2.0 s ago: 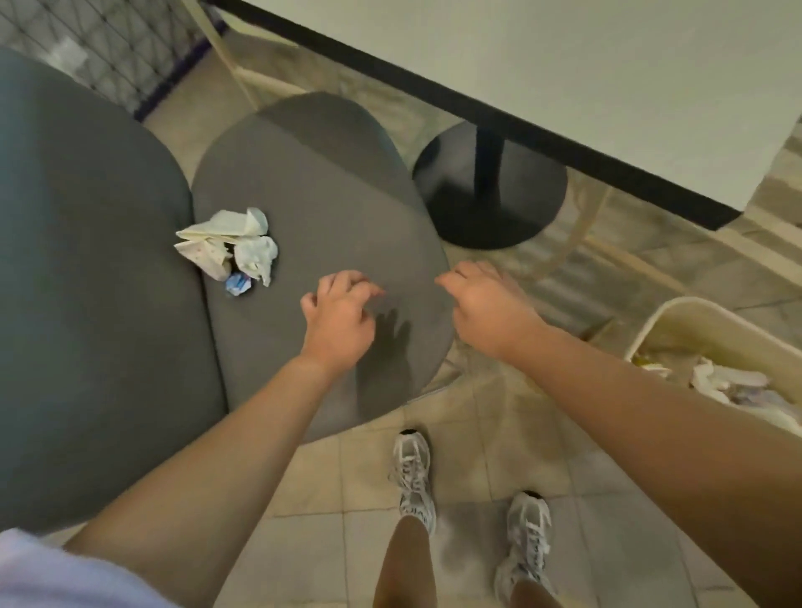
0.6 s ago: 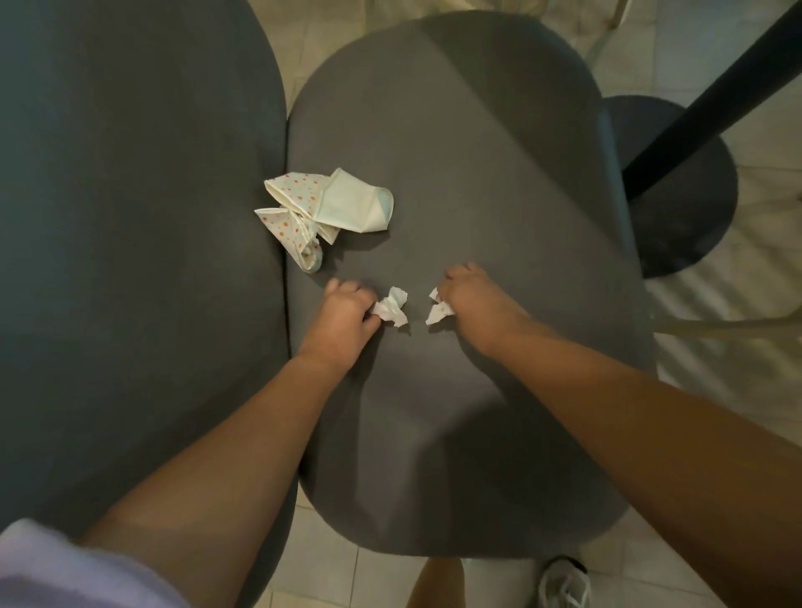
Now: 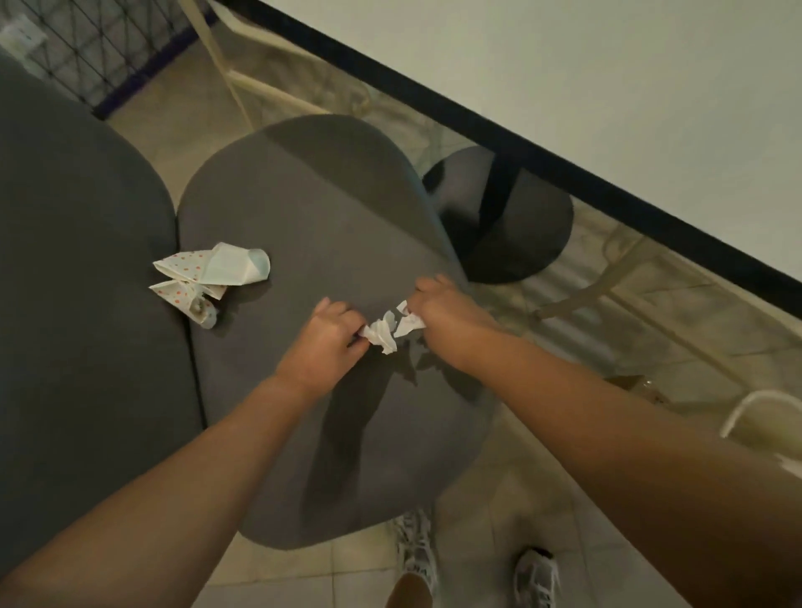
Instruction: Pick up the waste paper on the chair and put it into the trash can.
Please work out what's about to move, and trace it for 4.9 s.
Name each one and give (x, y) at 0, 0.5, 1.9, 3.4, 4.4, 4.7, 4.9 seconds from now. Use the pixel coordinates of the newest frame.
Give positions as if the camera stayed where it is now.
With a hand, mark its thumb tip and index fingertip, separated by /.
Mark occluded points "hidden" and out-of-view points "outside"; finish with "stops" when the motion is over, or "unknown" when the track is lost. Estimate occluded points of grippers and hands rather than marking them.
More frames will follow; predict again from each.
blue and white crumpled wrapper: (378, 332) (674, 429) (740, 467) (765, 447) stops
crumpled white tissue: (409, 321) (773, 454) outside hidden hidden hidden hidden
crumpled polka-dot paper cup: (187, 301) (187, 301) (187, 301) (187, 301) (201, 296) (208, 315) (222, 327)
flattened plain white paper cup: (234, 265) (234, 265) (234, 265) (234, 265) (233, 260) (253, 268) (263, 277)
left hand: (363, 335)/(353, 345) (646, 416)/(609, 406) (731, 466)/(730, 445) (322, 339)/(345, 325) (207, 306)/(205, 305) (211, 327)/(205, 325) (221, 336)/(215, 338)
right hand: (429, 335)/(408, 308) (676, 412)/(659, 389) outside (380, 326)/(377, 285) (253, 282)/(242, 265) (274, 288)/(266, 282) (284, 304)/(279, 290)

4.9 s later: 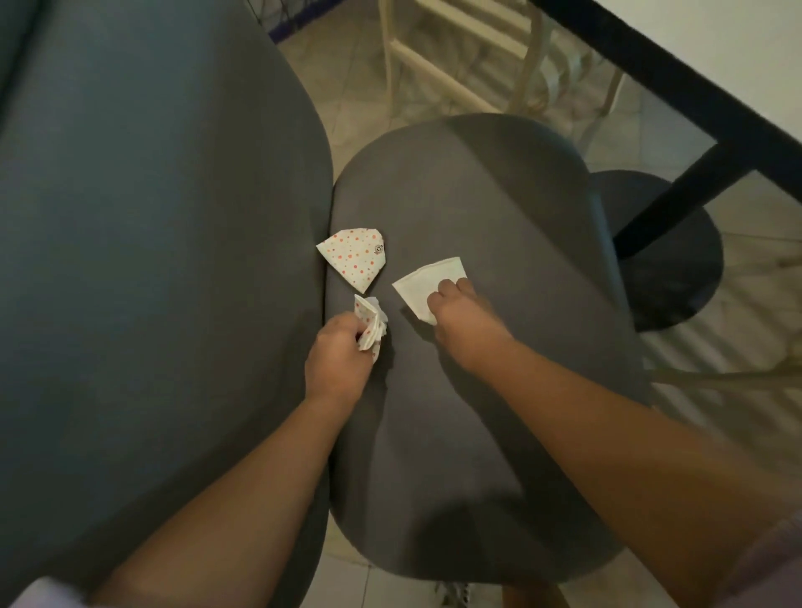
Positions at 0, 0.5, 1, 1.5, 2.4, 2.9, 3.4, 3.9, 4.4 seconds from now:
crumpled polka-dot paper cup: (370, 325) (532, 405) outside outside outside stops
flattened plain white paper cup: (431, 288) (618, 378) outside outside outside outside stops
flattened polka-dot paper cup: (355, 256) (355, 256) (355, 256) (355, 256) (355, 256) (355, 256) (355, 256) (348, 266) (382, 258)
left hand: (372, 337)/(367, 338) (514, 409)/(508, 410) outside outside outside (712, 489)/(679, 468) (409, 317)/(411, 309) (369, 335)/(367, 318) (382, 338)/(380, 338)
right hand: (443, 322)/(436, 303) (610, 418)/(605, 389) outside outside outside outside (461, 290)/(461, 270) (369, 269)/(342, 217) (398, 266)/(389, 241)

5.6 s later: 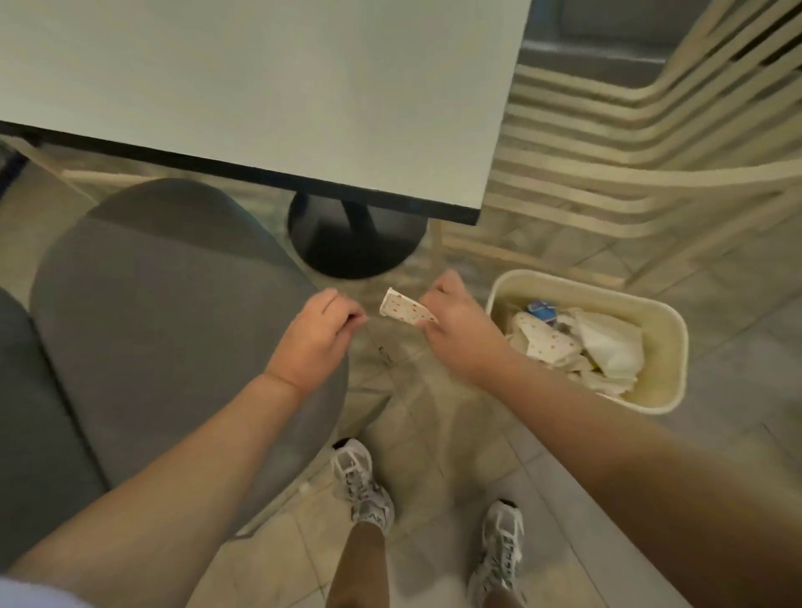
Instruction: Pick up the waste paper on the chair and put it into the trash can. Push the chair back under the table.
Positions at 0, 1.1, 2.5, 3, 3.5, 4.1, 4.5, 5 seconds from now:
flattened polka-dot paper cup: (407, 308) (587, 328) hidden hidden hidden hidden hidden hidden
gray upholstered chair: (125, 389) (125, 389) (125, 389) (125, 389) (84, 388) outside outside outside
left hand: (361, 316)/(357, 321) (534, 307)/(550, 294) unknown
right hand: (422, 312)/(421, 312) (638, 332)/(614, 323) unknown

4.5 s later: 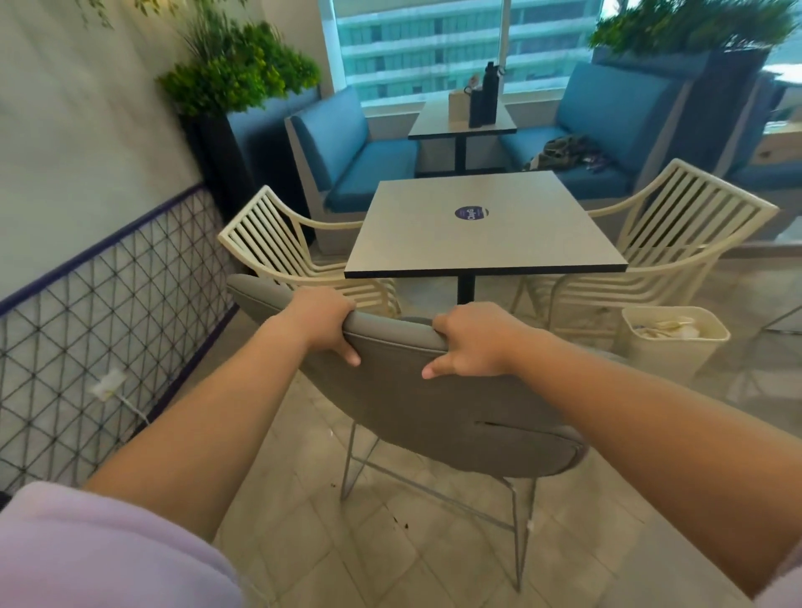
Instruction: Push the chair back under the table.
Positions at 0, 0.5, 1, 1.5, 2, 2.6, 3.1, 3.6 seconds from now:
gray upholstered chair: (432, 395) (445, 407) (416, 388) (457, 363) (486, 336) (492, 309) stops
left hand: (362, 358)/(346, 324) (380, 356)/(376, 308) (352, 334)/(339, 316) (404, 280)/(390, 311) (418, 262)/(406, 291) (423, 242)/(422, 262) (420, 247)/(420, 264) (448, 225)/(439, 235)
right hand: (418, 367)/(441, 337) (436, 363)/(469, 330) (436, 324)/(481, 349) (509, 296)/(545, 319) (524, 267)/(553, 288) (532, 240)/(557, 264) (529, 248)/(556, 272) (496, 217)/(507, 216)

